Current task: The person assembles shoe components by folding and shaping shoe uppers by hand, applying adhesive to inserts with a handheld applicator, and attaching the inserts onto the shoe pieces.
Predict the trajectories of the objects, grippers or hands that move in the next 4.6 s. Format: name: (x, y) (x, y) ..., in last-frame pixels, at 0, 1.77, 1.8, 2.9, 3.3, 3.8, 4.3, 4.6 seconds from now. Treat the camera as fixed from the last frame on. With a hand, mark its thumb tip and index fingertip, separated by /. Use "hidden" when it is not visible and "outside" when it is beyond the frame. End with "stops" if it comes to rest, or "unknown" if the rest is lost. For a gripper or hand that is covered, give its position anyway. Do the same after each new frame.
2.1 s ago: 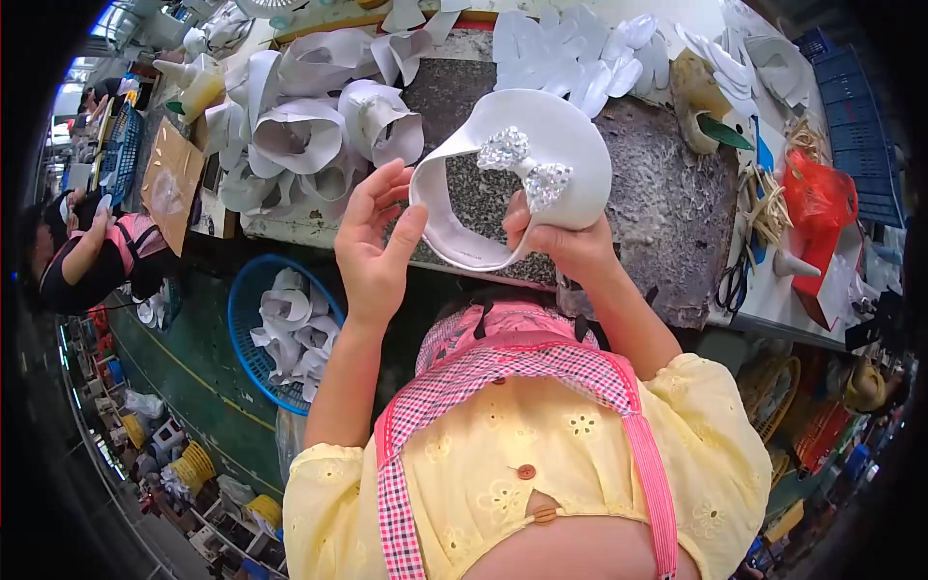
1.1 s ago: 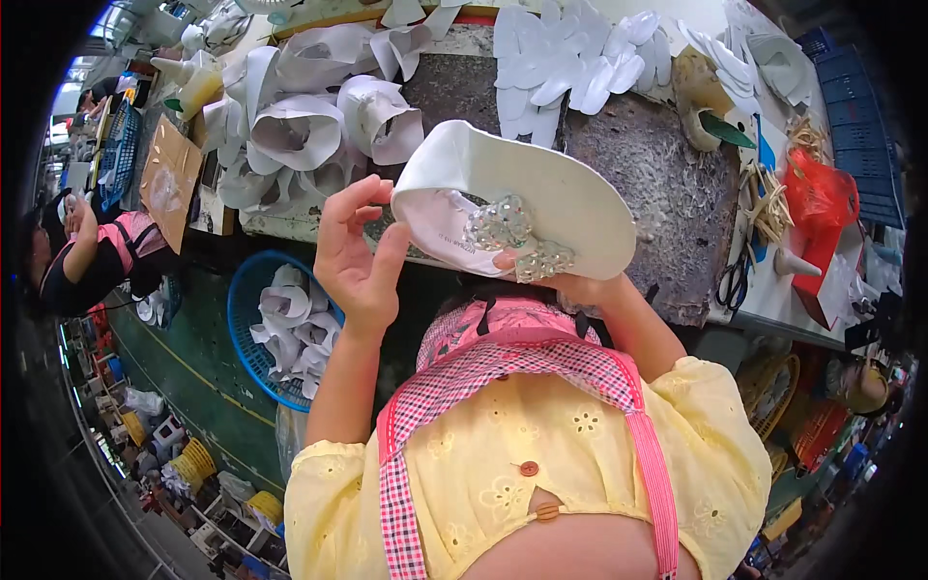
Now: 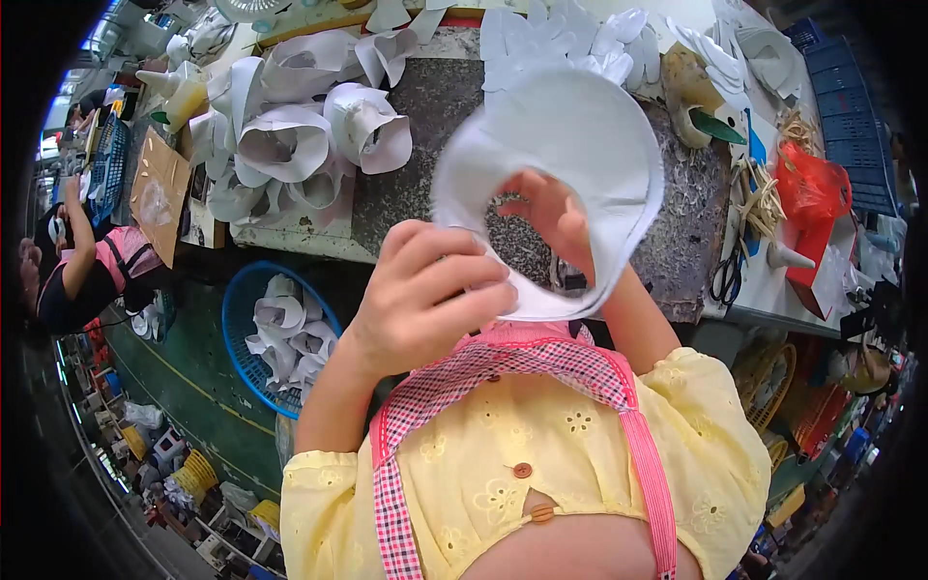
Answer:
white shoe upper with rhinestone bow: (558, 167) (551, 214) (555, 213) (537, 197) (534, 215) (548, 201) (525, 195) (503, 195)
left hand: (486, 306)/(499, 293) (460, 207)/(454, 229) (462, 208)/(455, 229) (468, 243)/(460, 211) (484, 197)/(476, 201) (455, 169)/(479, 186) (458, 198)/(465, 215) (442, 197)/(448, 217)
right hand: (536, 187)/(495, 164) (490, 232)/(474, 216) (486, 231)/(470, 216) (481, 193)/(471, 188) (472, 242)/(460, 231) (498, 236)/(476, 213) (533, 187)/(517, 175) (538, 184)/(536, 171)

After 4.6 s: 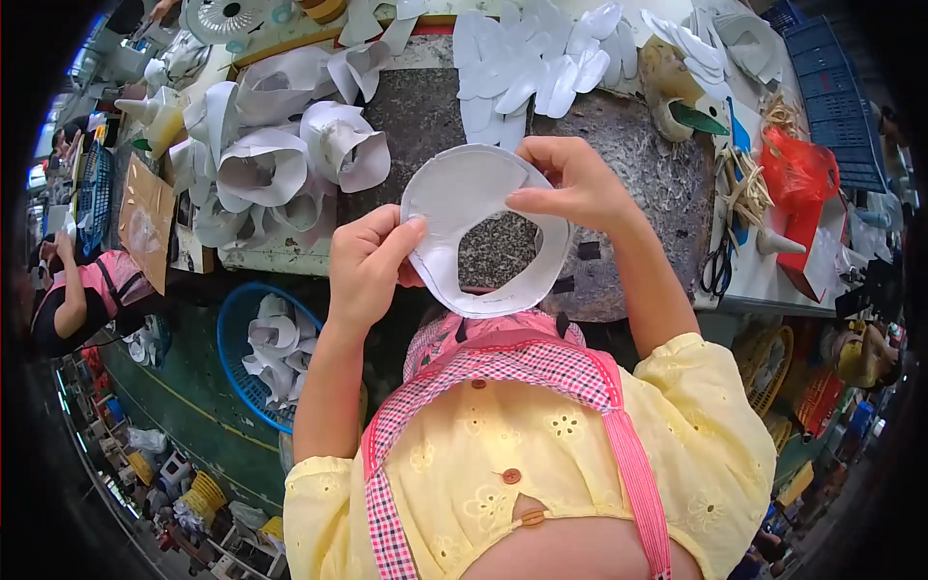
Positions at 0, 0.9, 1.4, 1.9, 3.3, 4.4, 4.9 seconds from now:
white shoe upper with rhinestone bow: (481, 212) (468, 256) (479, 320) (479, 322) (472, 317) (465, 322) (461, 322)
left hand: (420, 218)/(428, 238) (426, 250)/(419, 195) (454, 291)/(452, 268) (445, 296)/(447, 279) (436, 296)/(436, 288) (422, 301)/(420, 287) (446, 303)/(428, 259)
right hand: (516, 198)/(514, 183) (490, 202)/(493, 224) (476, 256)/(485, 280) (463, 267)/(481, 290) (460, 259)/(475, 284) (458, 270)/(474, 291) (459, 268)/(474, 287)

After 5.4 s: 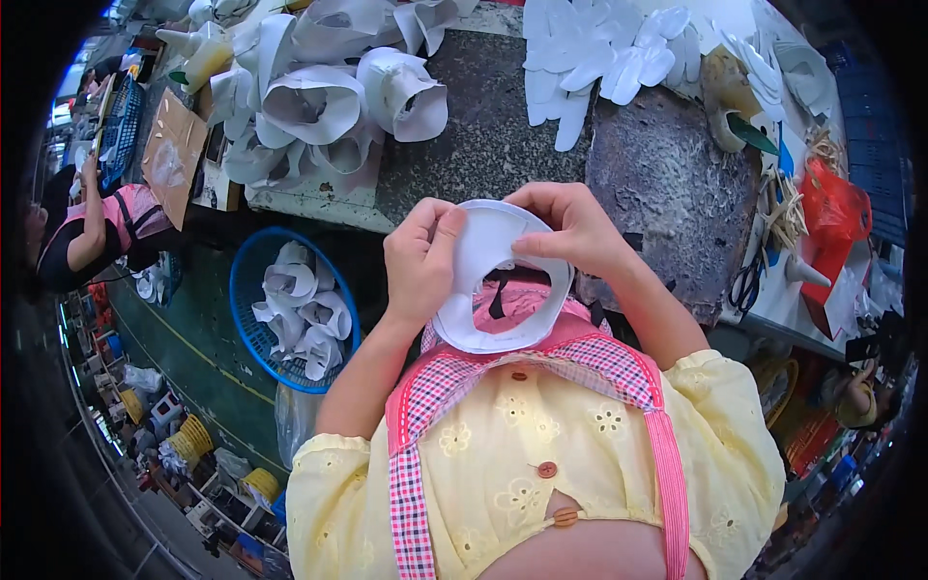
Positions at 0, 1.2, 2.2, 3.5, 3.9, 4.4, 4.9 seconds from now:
white shoe upper with rhinestone bow: (490, 261) (346, 266) (241, 184) (194, 227) (190, 237) (205, 234) (186, 237)
left hand: (462, 211)/(462, 223) (309, 247)/(318, 247) (204, 196)/(220, 182) (179, 186)/(176, 180) (171, 193)/(186, 189) (187, 189)/(196, 179) (170, 184)/(171, 178)
right hand: (516, 250)/(500, 215) (343, 215)/(347, 213) (273, 174)/(257, 130) (189, 166)/(185, 156) (184, 180)/(181, 165) (196, 184)/(202, 169) (181, 179)/(186, 165)

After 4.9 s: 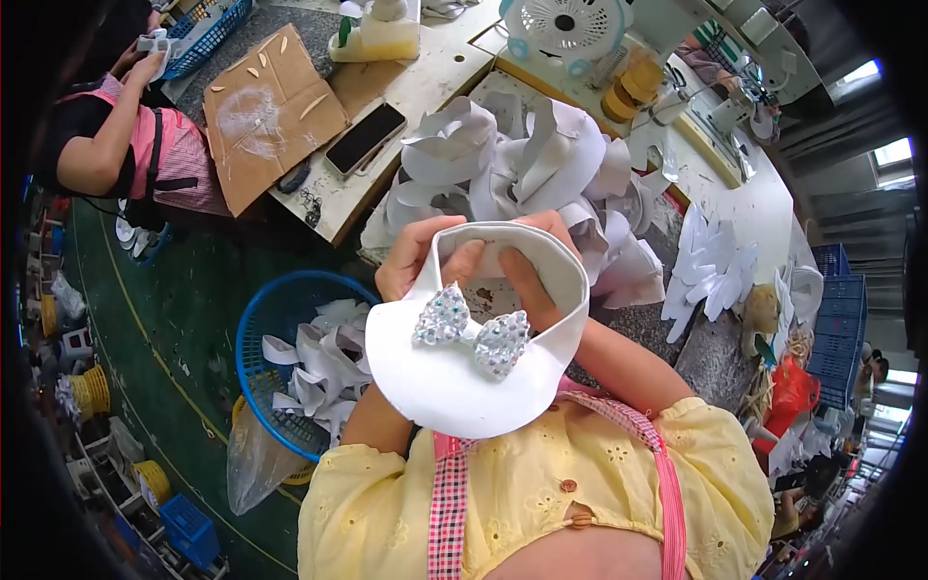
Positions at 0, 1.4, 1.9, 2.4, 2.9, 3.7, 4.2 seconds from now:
white shoe upper with rhinestone bow: (473, 333) (519, 334) (523, 336) (547, 329) (238, 135) (418, 151) (480, 115)
left hand: (476, 239)/(460, 222) (490, 238)/(469, 231) (510, 255)/(487, 222) (519, 258)/(506, 247) (286, 141)/(290, 145) (404, 158)/(402, 153) (445, 189)/(432, 174)
right hand: (506, 251)/(508, 233) (544, 249)/(531, 231) (530, 249)/(532, 237) (534, 249)/(539, 247) (487, 291)/(474, 255) (471, 206)/(450, 171) (500, 187)/(501, 174)

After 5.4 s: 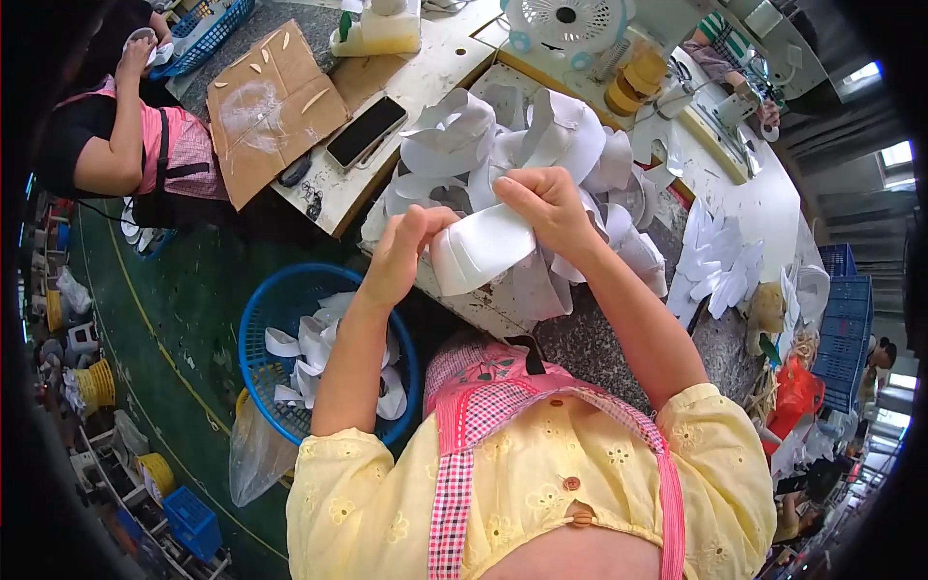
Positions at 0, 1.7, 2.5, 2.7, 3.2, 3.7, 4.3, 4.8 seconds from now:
white shoe upper with rhinestone bow: (481, 249) (484, 274) (279, 102) (294, 103) (296, 105) (367, 163) (433, 226) (441, 230)
left hand: (413, 203)/(463, 240) (474, 246)/(492, 241) (254, 108)/(260, 97) (268, 104)/(271, 94) (268, 106)/(272, 98) (357, 153)/(359, 141) (421, 214)/(432, 208) (431, 216)/(443, 213)
right hand: (496, 182)/(511, 215) (475, 211)/(473, 246) (501, 282)/(488, 281) (502, 282)/(492, 283) (497, 285)/(487, 286) (495, 293)/(486, 293) (478, 309)/(472, 307) (479, 310)/(473, 308)

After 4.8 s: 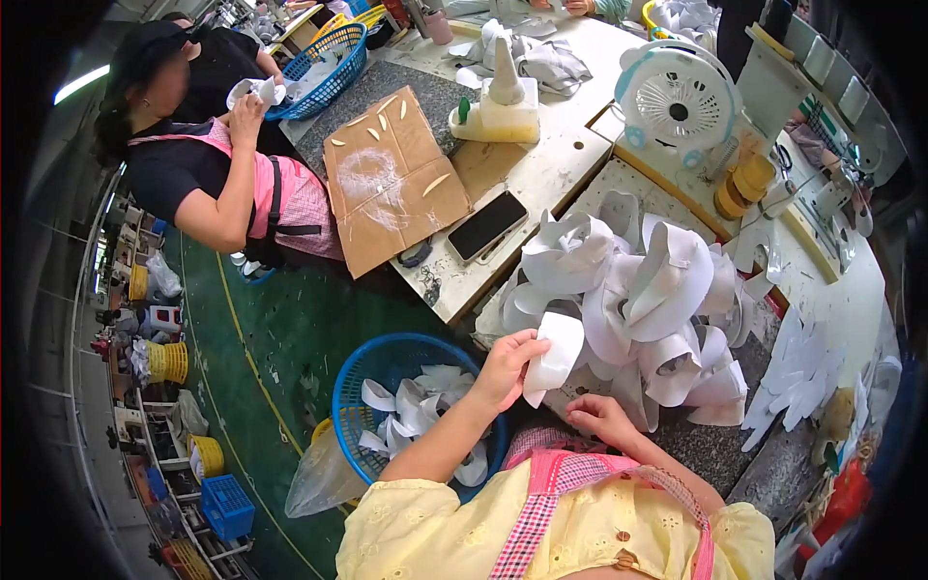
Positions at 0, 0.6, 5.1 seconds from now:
white shoe upper with rhinestone bow: (554, 354) (544, 330) hidden
left hand: (546, 341)/(557, 337) (527, 304)/(535, 297) (568, 333)/(575, 325)

